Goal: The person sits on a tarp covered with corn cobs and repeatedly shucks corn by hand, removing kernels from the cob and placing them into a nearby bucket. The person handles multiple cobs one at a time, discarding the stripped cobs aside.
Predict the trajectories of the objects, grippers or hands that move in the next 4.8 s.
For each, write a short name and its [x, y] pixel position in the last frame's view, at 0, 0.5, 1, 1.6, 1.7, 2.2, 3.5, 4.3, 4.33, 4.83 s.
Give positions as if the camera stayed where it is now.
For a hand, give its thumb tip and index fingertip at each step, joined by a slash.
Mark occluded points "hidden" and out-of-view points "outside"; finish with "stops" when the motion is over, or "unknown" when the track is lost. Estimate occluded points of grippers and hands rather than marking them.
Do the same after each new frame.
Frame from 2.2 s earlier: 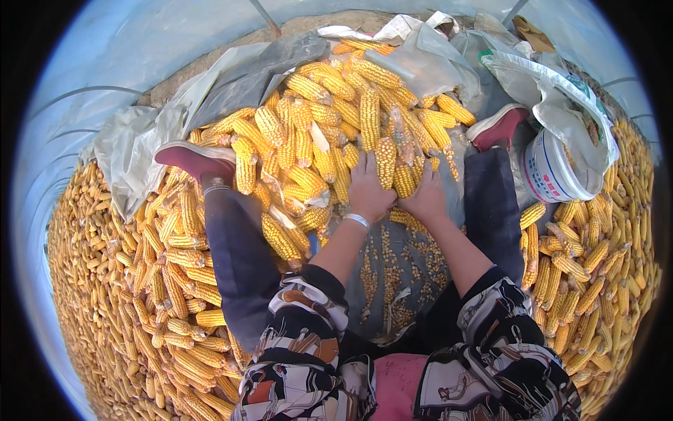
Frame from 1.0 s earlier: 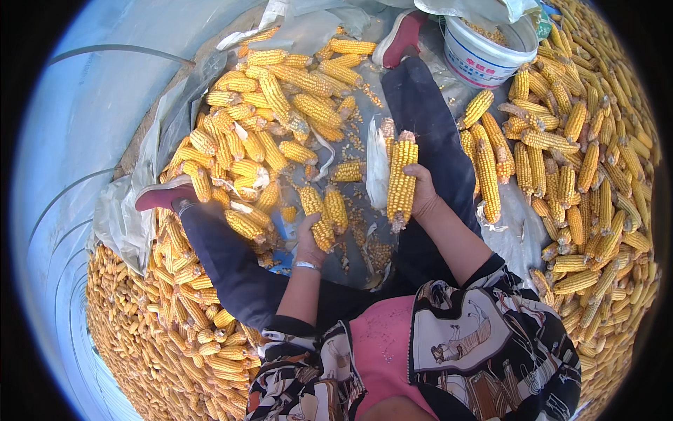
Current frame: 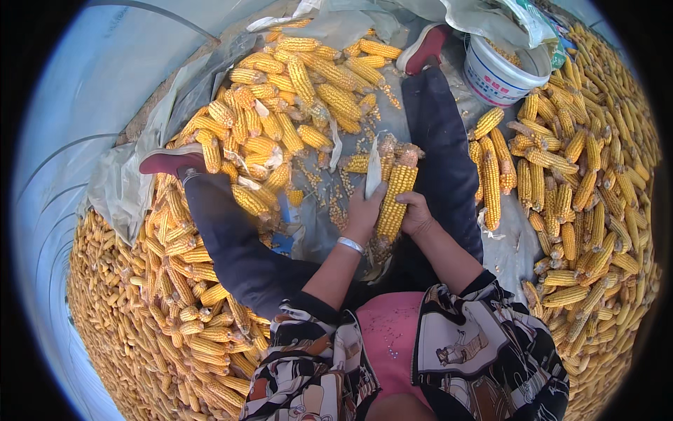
bunch of yellow corn cobs: [396, 195] [398, 185] [421, 177] [497, 170] [532, 157] hidden hidden hidden hidden hidden
pale dry corn husk: [373, 168] [338, 158] [378, 161] [440, 168] [429, 192] [365, 247] stops
stubby yellow corn cob: [357, 164] [357, 164] [357, 164] [357, 164] [357, 164] [357, 164] [359, 194] hidden hidden hidden
small half-bare corn cob: [405, 149] [405, 149] [405, 149] [405, 149] [405, 149] [405, 149] [377, 203] hidden hidden hidden
left hand: [382, 185]/[378, 181] [350, 177]/[361, 174] [427, 212]/[426, 224] [436, 197]/[431, 219] [414, 218]/[415, 234] [324, 163]/[318, 166] [344, 201]/[346, 196] [338, 132]/[336, 135] [329, 126]/[325, 130] [322, 89]/[296, 96]
right hand: [398, 196]/[380, 184] [410, 186]/[390, 175] [443, 176]/[413, 158] [520, 159]/[489, 147] [552, 146]/[534, 137] [439, 122]/[437, 110] [365, 206]/[366, 188] [462, 110]/[451, 103] [443, 107]/[434, 100] [334, 105]/[335, 68]

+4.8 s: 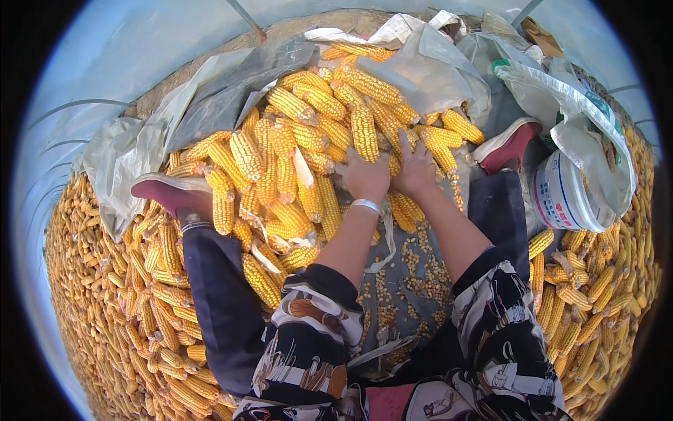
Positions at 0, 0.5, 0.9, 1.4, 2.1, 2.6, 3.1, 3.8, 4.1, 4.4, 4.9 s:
long yellow corn cob: [364, 132] [417, 198] [409, 294] [359, 293] [626, 334] hidden hidden hidden hidden hidden hidden
pair of yellow corn cobs: hidden hidden [421, 307] [452, 303] [617, 330] hidden hidden hidden hidden hidden hidden
short yellow corn cob: hidden hidden [361, 231] [361, 231] [361, 231] [361, 231] [361, 223] [383, 289] [403, 301] [552, 283] hidden
yellow corn cob: hidden hidden hidden hidden hidden hidden hidden [377, 258] [397, 286] [538, 305] hidden
left hand: [383, 157]/[346, 151] [413, 227]/[390, 201] [392, 290]/[400, 276] [342, 290]/[352, 277] [596, 364]/[618, 311] [340, 233]/[324, 212] [334, 203]/[317, 174] [372, 276]/[362, 256] [397, 309]/[390, 289] [521, 343]/[538, 309] [381, 328]/[384, 310]
right hand: [390, 182]/[406, 133] [410, 235]/[435, 191] [422, 299]/[410, 273] [463, 310]/[441, 284] [613, 332]/[611, 304] [449, 246]/[444, 230] [362, 237]/[368, 218] [391, 271]/[375, 262] [396, 289]/[382, 279] [542, 308]/[532, 275] [566, 265]/[555, 251]

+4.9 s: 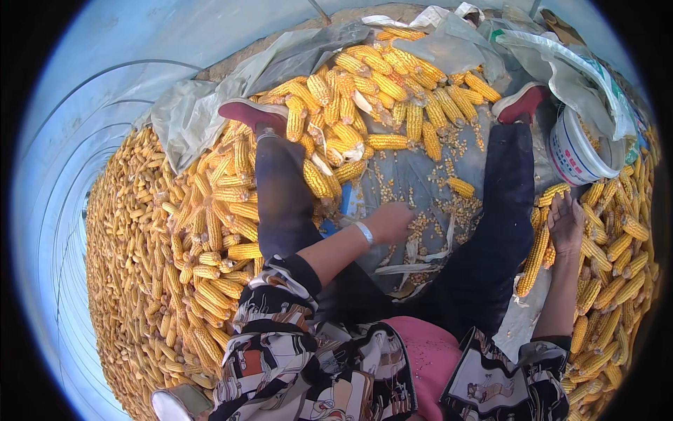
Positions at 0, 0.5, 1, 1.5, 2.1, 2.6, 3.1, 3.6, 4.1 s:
slender yellow corn cob: [387, 142] [386, 142] [408, 173] [472, 215] hidden hidden hidden hidden hidden
yellow corn cob: hidden hidden [393, 191] [433, 243] hidden hidden hidden hidden hidden
orange-yellow corn cob: [348, 136] [348, 136] [348, 136] [348, 136] [380, 165] [413, 180] [406, 212] [443, 189] [459, 178]
white corn husk strip: hidden hidden hidden [410, 205] [420, 177] [427, 158] [404, 168] [402, 185] [402, 185]
thick yellow corn cob: [349, 171] [349, 171] [349, 171] [349, 171] [349, 171] [349, 171] [349, 171] [358, 179] [403, 186]
left hand: [408, 233]/[413, 219] [341, 154]/[339, 143] [388, 197]/[377, 190] [431, 264]/[423, 261] [388, 183]/[395, 166] [411, 174]/[407, 161] [405, 183]/[410, 189] [360, 183]/[363, 168] [397, 170]/[397, 162]
right hand: [576, 200]/[566, 191] [402, 158]/[401, 141] [419, 191]/[422, 183] [460, 229]/[449, 214] [628, 285]/[620, 279] [441, 217]/[453, 190] [424, 245]/[428, 229] [459, 213]/[459, 193] [460, 206]/[454, 192]

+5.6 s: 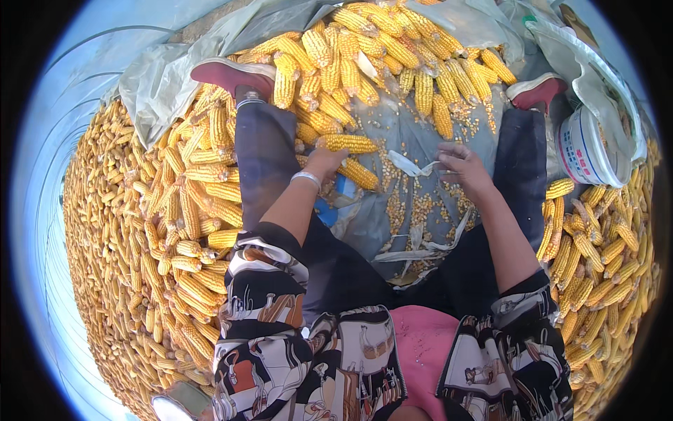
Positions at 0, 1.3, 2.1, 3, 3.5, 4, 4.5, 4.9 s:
yellow corn cob: [347, 143] [433, 207] hidden hidden hidden hidden hidden hidden
yellow corn cob: [359, 174] [478, 230] hidden hidden hidden hidden hidden hidden
pair of yellow corn cobs: hidden hidden [441, 116] [421, 102] [402, 169] [592, 244] hidden hidden
pair of yellow corn cobs: hidden hidden [471, 79] [470, 105] [445, 189] [606, 261] hidden hidden
left hand: [343, 153]/[332, 157] [414, 230]/[413, 199] [420, 185]/[415, 173] [422, 151]/[425, 112] [400, 183]/[395, 149] [580, 267]/[594, 209] [401, 231]/[400, 210] [316, 218]/[306, 196]
right hand: [444, 160]/[441, 149] [436, 216]/[420, 197] [591, 170]/[582, 155] [466, 133]/[488, 99] [457, 208]/[440, 185] [591, 281]/[585, 235] [523, 249]/[525, 242] [519, 255]/[525, 247]

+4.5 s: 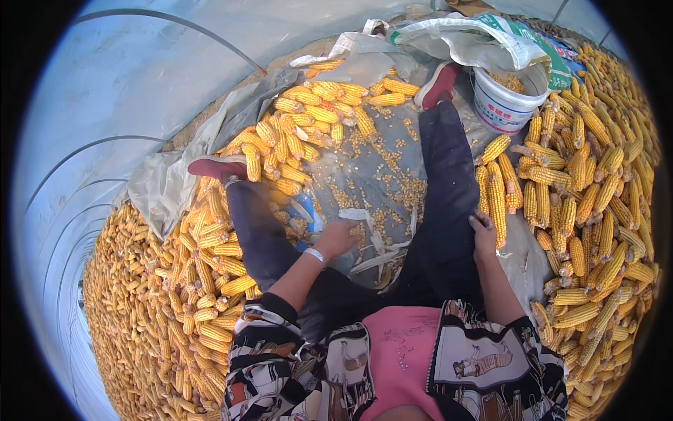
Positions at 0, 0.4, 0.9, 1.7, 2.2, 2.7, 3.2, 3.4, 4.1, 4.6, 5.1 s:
translucent plastic sheet: [360, 63] [360, 63] [360, 63] [360, 63] [360, 63] [360, 63] [360, 63] [360, 63] [349, 52] [399, 38] [399, 38]
left hand: [360, 240]/[356, 226] [292, 249]/[281, 234] [278, 245]/[263, 231] [276, 223]/[277, 221] [350, 212]/[348, 214] [289, 228]/[295, 227] [284, 185]/[286, 185] [283, 164]/[279, 159] [287, 154]/[274, 136] [282, 146]/[271, 130] [280, 126]/[265, 125]
right hand: [480, 212]/[483, 207] [477, 219]/[482, 211] [465, 263]/[466, 258] [470, 269]/[470, 260] [480, 270]/[479, 265] [492, 247]/[490, 245] [463, 153]/[466, 149] [428, 144]/[431, 140] [379, 67]/[376, 60] [347, 88]/[353, 71] [345, 102]/[357, 92]

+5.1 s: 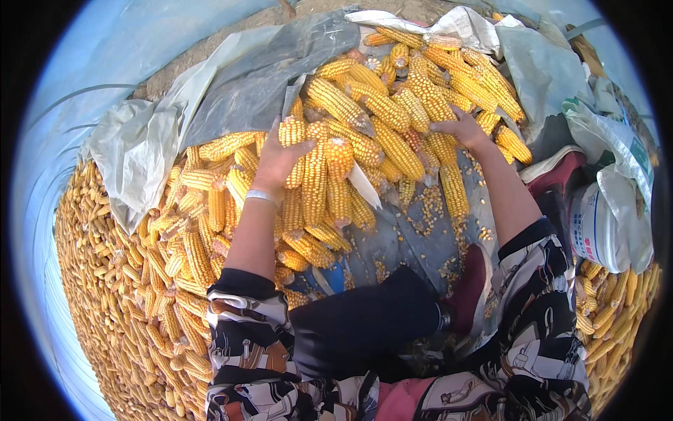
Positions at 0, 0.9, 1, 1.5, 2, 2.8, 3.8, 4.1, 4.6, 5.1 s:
bunch of yellow corn cobs: [292, 142] [375, 192] [390, 208] [425, 265] hidden hidden hidden hidden hidden hidden
bunch of long corn cobs: [436, 108] [432, 221] [434, 223] [441, 269] [626, 342] hidden hidden hidden hidden hidden
short yellow corn cob: hidden hidden hidden hidden hidden [383, 205] [419, 300] [501, 336] hidden hidden
pair of orange-yellow corn cobs: hidden hidden hidden hidden [457, 215] [457, 215] [457, 292] [534, 343] hidden hidden
left hand: [316, 145]/[284, 121] [387, 211]/[379, 200] [404, 224]/[398, 213] [435, 289]/[433, 262] unknown
right hand: [432, 127]/[445, 108] [435, 254]/[441, 221] [436, 258]/[434, 227] [442, 296]/[442, 256] [611, 372]/[616, 350] [462, 245]/[471, 219] [440, 313]/[440, 282] [528, 342]/[523, 313] [596, 317]/[597, 304] [422, 268]/[419, 254]

